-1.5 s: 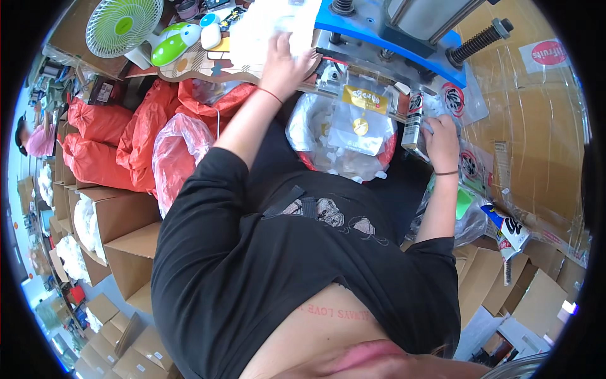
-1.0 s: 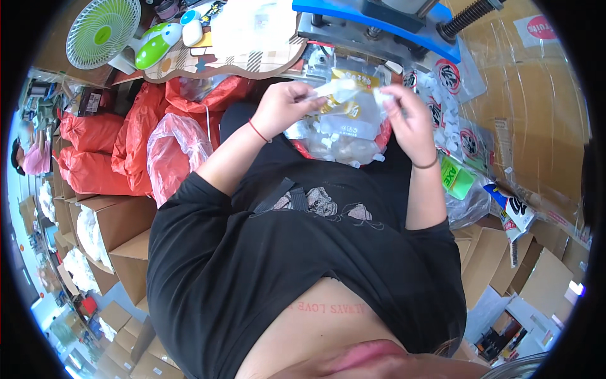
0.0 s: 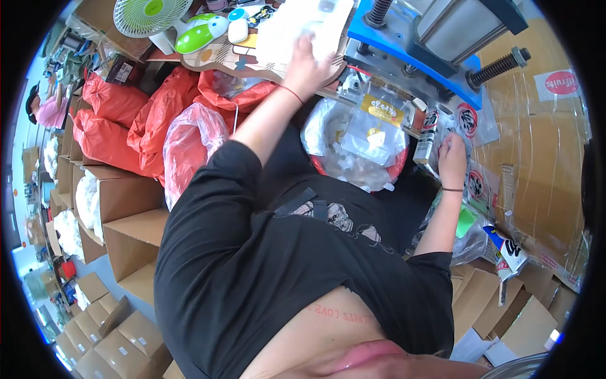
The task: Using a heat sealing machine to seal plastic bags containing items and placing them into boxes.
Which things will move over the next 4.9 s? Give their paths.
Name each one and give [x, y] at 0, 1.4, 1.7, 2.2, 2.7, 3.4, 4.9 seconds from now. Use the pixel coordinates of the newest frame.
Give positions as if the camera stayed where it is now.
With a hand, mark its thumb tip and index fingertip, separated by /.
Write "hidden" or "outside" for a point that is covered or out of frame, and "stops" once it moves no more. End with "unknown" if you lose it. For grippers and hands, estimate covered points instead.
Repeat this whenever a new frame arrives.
clear pouch with gold label: [298, 33] [378, 151] [378, 124] [378, 124] hidden hidden hidden
clear pouch with gold label: hidden hidden [303, 37] [329, 89] [383, 168] [378, 123] hidden
clear pouch with gold label: hidden hidden hidden hidden hidden [299, 44] [380, 133]
small white plastic spout: hidden hidden [433, 136] [398, 142] [409, 133] hidden hidden
left hand: [332, 59]/[316, 40] [379, 148]/[380, 152] [366, 99]/[355, 89] [328, 103]/[322, 97] [382, 166]/[384, 166] [317, 73]/[313, 46] [383, 132]/[386, 130]
right hand: [444, 142]/[448, 133] [458, 132]/[453, 133] [432, 137]/[431, 133] [402, 140]/[401, 134] [414, 131]/[409, 124] [443, 133]/[447, 123] [445, 155]/[448, 144]

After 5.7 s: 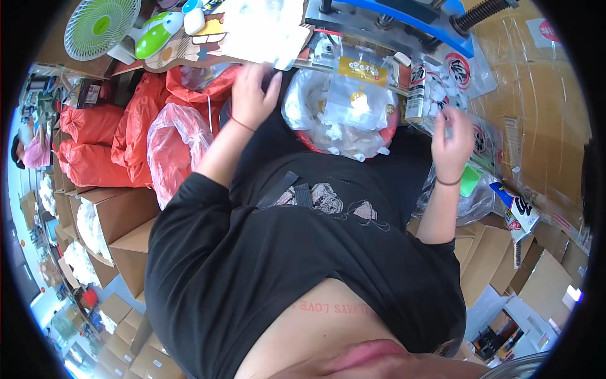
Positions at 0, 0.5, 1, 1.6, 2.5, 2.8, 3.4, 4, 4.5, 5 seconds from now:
large clear plastic bag of pouches: [335, 118] [338, 115] [339, 120] [337, 117] [348, 126] [360, 127] [332, 123] [322, 119] [308, 109] [303, 104]
left hand: [280, 81]/[271, 61] [292, 92]/[287, 93] [331, 132]/[328, 139] [292, 115]/[293, 119] [222, 98]/[232, 102] [250, 105]/[254, 110] [198, 110]/[202, 115] [237, 113]/[237, 124] [252, 118]/[248, 128] [266, 115]/[259, 121]
right hand: [440, 114]/[445, 110] [400, 130]/[402, 132] [392, 113]/[396, 109] [344, 141]/[349, 141] [371, 112]/[370, 115] [301, 131]/[297, 130] [296, 132]/[294, 132] [305, 135]/[306, 138] [302, 129]/[308, 135] [299, 124]/[305, 131]

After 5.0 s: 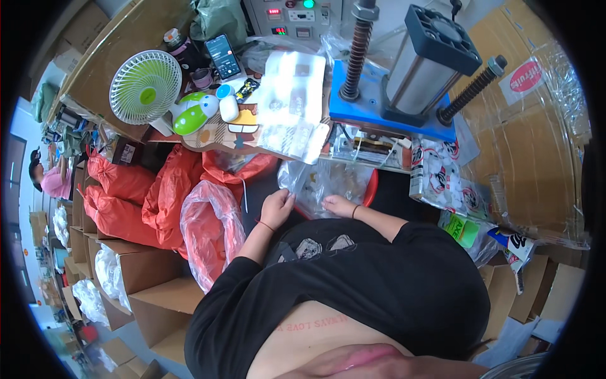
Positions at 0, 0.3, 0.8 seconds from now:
right hand: [320, 202]/[325, 208] [327, 200]/[328, 205] [336, 194]/[335, 199]

